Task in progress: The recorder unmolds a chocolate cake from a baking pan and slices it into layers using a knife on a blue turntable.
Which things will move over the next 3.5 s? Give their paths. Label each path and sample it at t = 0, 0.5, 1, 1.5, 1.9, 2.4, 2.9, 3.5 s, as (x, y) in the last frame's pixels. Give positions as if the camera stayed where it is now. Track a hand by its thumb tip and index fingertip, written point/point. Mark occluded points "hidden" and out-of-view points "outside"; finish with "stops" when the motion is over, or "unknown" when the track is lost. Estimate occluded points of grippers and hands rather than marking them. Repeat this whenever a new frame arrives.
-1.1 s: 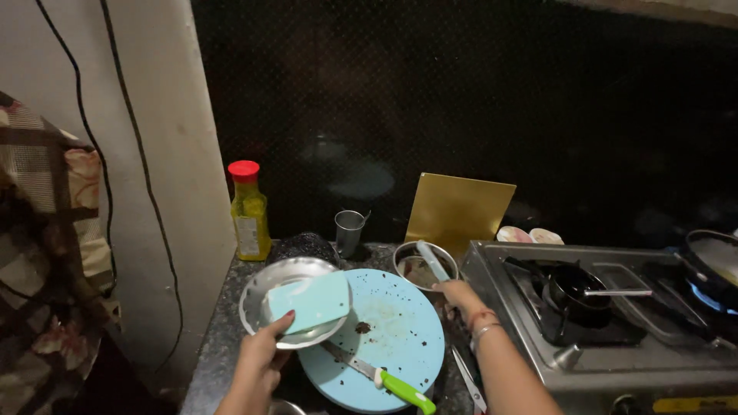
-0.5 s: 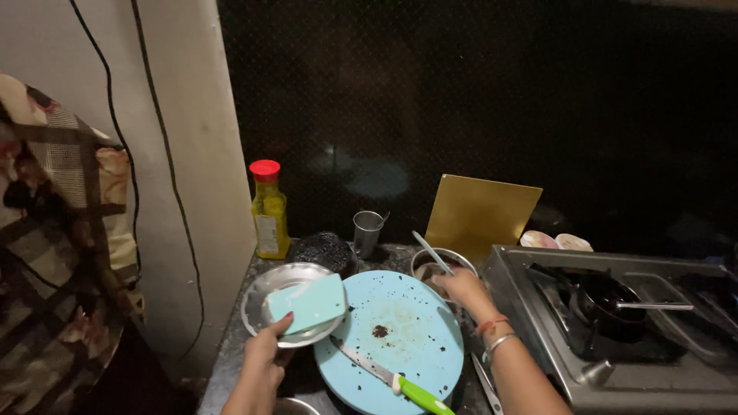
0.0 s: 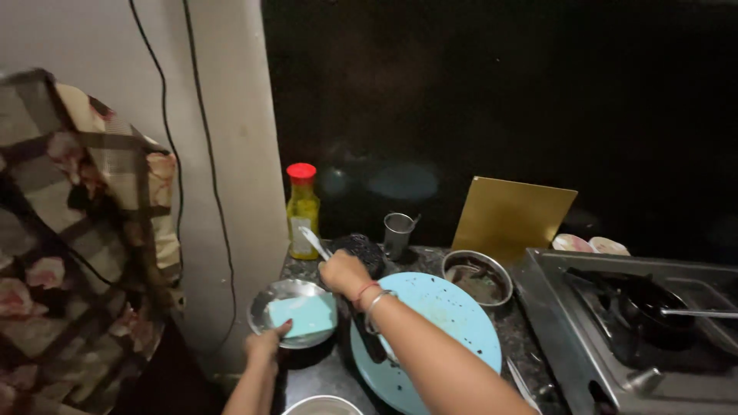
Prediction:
teal plastic scraper: (302, 316) (305, 304) (309, 310) (326, 322) stops
black-handled icing spatula: (323, 254) (299, 298) (335, 342) stops
green-handled knife: (432, 383) (432, 383) (431, 380) (429, 378) (489, 296) (468, 315) (477, 313) (473, 300)
blue cake turntable: (429, 337) (429, 337) (429, 337) (429, 337) (415, 340) (397, 334) (412, 291) (420, 290)
round metal baking pan: (476, 279) (476, 279) (476, 279) (476, 279) (476, 279) (467, 287) (492, 292) (492, 292)
left hand: (289, 323)/(280, 327) (289, 326)/(262, 334) (296, 324)/(262, 322) (351, 350)/(350, 362) (357, 329)/(364, 342) (336, 310)/(339, 318) (362, 256)/(365, 269) (378, 248)/(376, 260)
right hand: (320, 262)/(333, 268) (298, 311)/(317, 296) (370, 339)/(382, 324) (438, 400)/(443, 379) (485, 310)/(495, 293) (466, 315)/(465, 316) (513, 349)/(488, 323) (501, 319)/(482, 295)

